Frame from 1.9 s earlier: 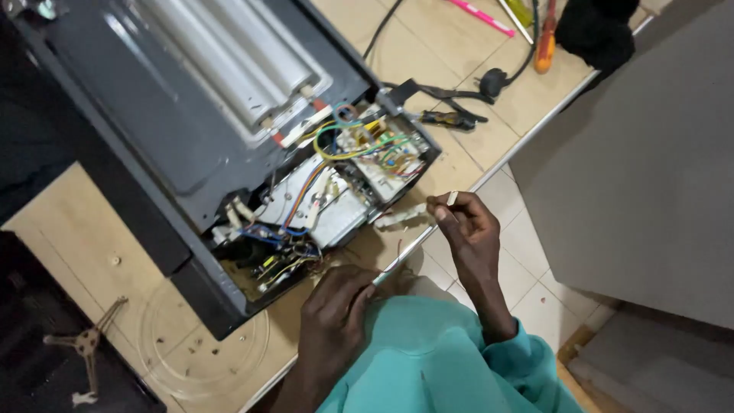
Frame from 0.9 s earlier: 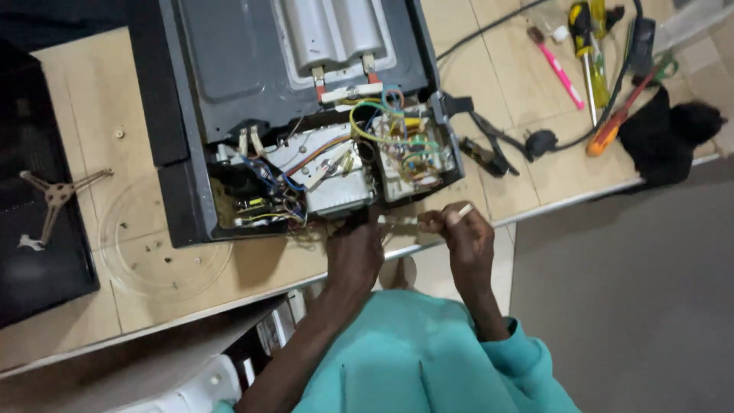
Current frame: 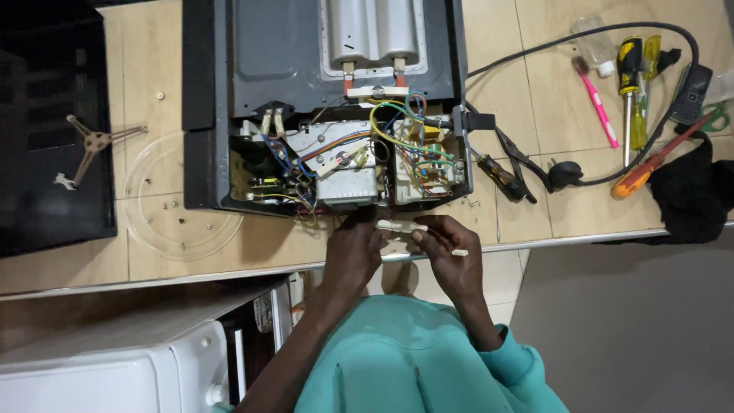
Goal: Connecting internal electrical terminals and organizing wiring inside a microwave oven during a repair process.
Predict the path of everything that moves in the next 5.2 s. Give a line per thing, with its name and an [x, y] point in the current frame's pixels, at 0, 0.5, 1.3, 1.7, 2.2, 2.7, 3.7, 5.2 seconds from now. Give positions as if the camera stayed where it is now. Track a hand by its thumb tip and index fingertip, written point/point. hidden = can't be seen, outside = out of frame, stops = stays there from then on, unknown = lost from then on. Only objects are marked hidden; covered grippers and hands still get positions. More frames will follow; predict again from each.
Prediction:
white plastic terminal strip: [400, 227] [401, 206] [395, 200] [398, 201] [398, 203] [397, 203] [391, 208] [400, 205]
thin wire with white connector: [459, 251] hidden hidden hidden hidden hidden [425, 234] hidden
left hand: [382, 234]/[376, 238] [375, 230]/[375, 232] [366, 252]/[385, 204] [362, 253]/[384, 207] [372, 252]/[390, 206] [374, 242]/[389, 209] [398, 263]/[391, 230] [402, 255]/[397, 214]
right hand: [413, 233]/[416, 220] [424, 217]/[422, 212] [413, 229]/[412, 216] [424, 232]/[415, 222] [414, 232]/[414, 207] [412, 231]/[411, 225] [429, 240]/[424, 211] [428, 224]/[427, 205]

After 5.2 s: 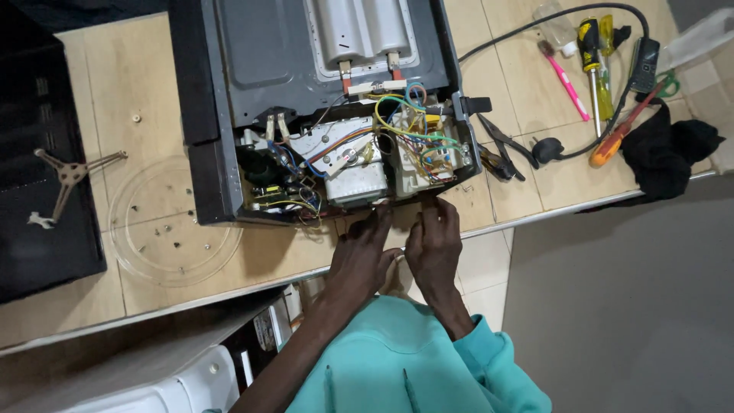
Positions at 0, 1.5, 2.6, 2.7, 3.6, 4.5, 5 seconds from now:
left hand: [403, 251]/[392, 212] [389, 254]/[386, 226] [389, 250]/[382, 220] [389, 250]/[383, 216] [391, 248]/[384, 217] [385, 251]/[386, 211] [390, 251]/[381, 211]
right hand: [424, 217]/[421, 199] [411, 224]/[414, 228] [415, 224]/[422, 206] [412, 221]/[420, 216] [405, 225]/[408, 219] [412, 236]/[412, 221] [410, 228]/[413, 215]

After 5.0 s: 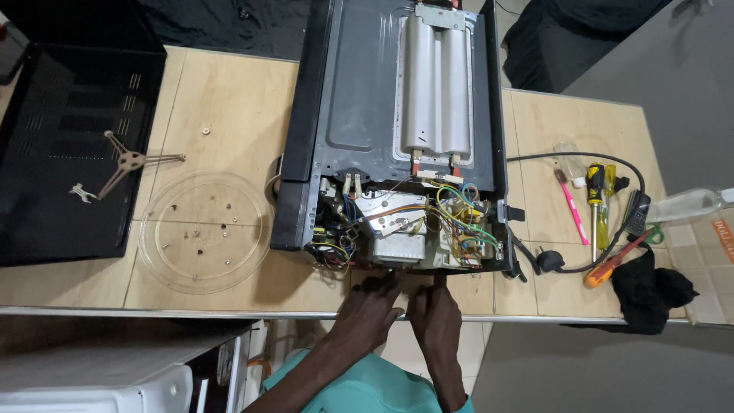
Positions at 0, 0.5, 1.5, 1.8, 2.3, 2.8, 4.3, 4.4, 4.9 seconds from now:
thin wire with white connector: hidden hidden hidden hidden [419, 323] hidden [375, 320] [374, 322] [355, 328]
left hand: [401, 311]/[403, 271] [399, 313]/[406, 269] [392, 313]/[402, 277] [397, 317]/[401, 290] [405, 346]/[412, 327] [397, 341]/[417, 350] [368, 291]/[380, 274] [368, 295]/[379, 274] [354, 316]/[368, 298]
right hand: [423, 295]/[428, 283] [418, 302]/[424, 285] [418, 306]/[436, 267] [423, 302]/[429, 279] [423, 319]/[430, 291] [400, 333]/[386, 310] [380, 330]/[374, 321] [372, 333]/[369, 324] [358, 343]/[348, 329]

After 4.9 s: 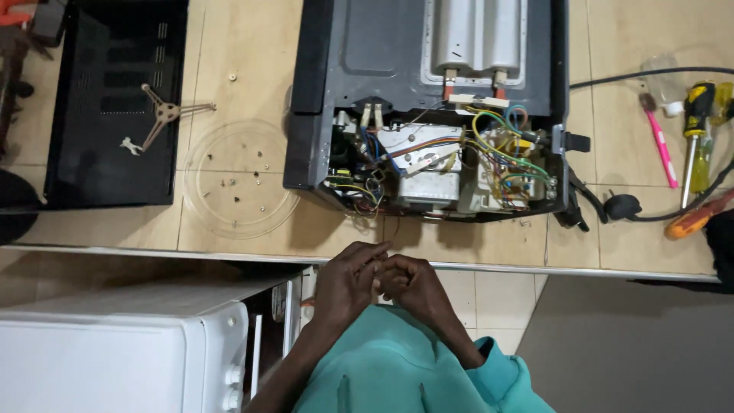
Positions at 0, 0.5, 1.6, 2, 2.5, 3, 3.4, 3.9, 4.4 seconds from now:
thin wire with white connector: [380, 273] [378, 259] [372, 264] [377, 268] [378, 270] [387, 265] [374, 250] [354, 238] [345, 247]
left hand: [376, 261]/[391, 243] [369, 266]/[379, 256] [344, 273]/[358, 271] [342, 282]/[367, 270] [341, 278]/[351, 280] [372, 266]/[371, 272] [358, 242]/[356, 268] [352, 244]/[348, 247] [327, 251]/[339, 247]
right hand: [383, 287]/[373, 274] [386, 245]/[384, 243] [390, 247]/[386, 251] [394, 249]/[388, 252] [389, 269]/[390, 251] [402, 263]/[391, 260] [388, 251]/[383, 245] [366, 233]/[367, 230] [357, 249]/[353, 241]

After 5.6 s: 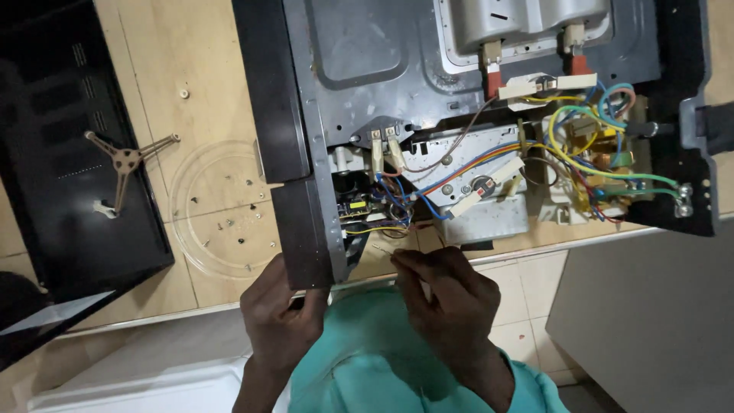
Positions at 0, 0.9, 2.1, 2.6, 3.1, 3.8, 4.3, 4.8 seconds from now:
thin wire with white connector: [388, 254] [366, 240] hidden hidden hidden [376, 236] [377, 257] [381, 247]
left hand: [317, 269]/[318, 283] [343, 290]/[297, 239] unknown
right hand: [400, 261]/[401, 254] [379, 253]/[372, 242] [356, 246]/[355, 232] [364, 233]/[355, 221] [357, 245]/[355, 240] [390, 252]/[392, 246] [390, 269]/[390, 260] [390, 256]/[387, 246]

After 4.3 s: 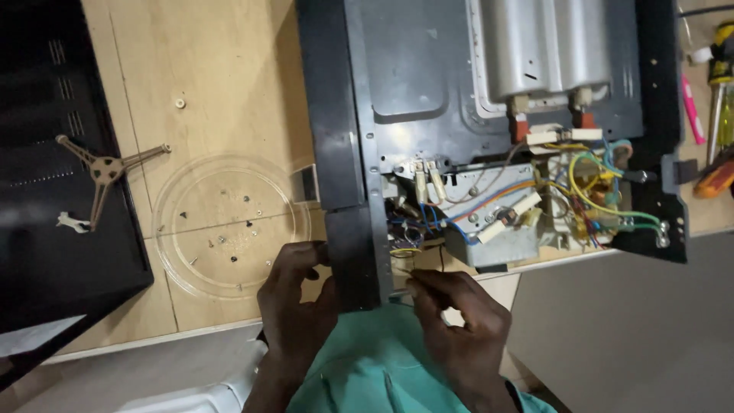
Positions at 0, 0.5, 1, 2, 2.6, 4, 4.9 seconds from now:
thin wire with white connector: [405, 272] [409, 262] [412, 267] [407, 252] [404, 250] hidden [433, 290]
left hand: [330, 273]/[330, 255] [329, 270]/[327, 278] [343, 276]/[333, 272] [346, 273]/[333, 268] [339, 276]/[326, 272] [365, 267]/[341, 247] [345, 290]/[347, 281]
right hand: [418, 283]/[418, 275] [416, 271]/[415, 261] [418, 278]/[416, 278] [412, 262]/[409, 255] [410, 258]/[406, 253] [408, 262]/[399, 249] [441, 297]/[444, 288]

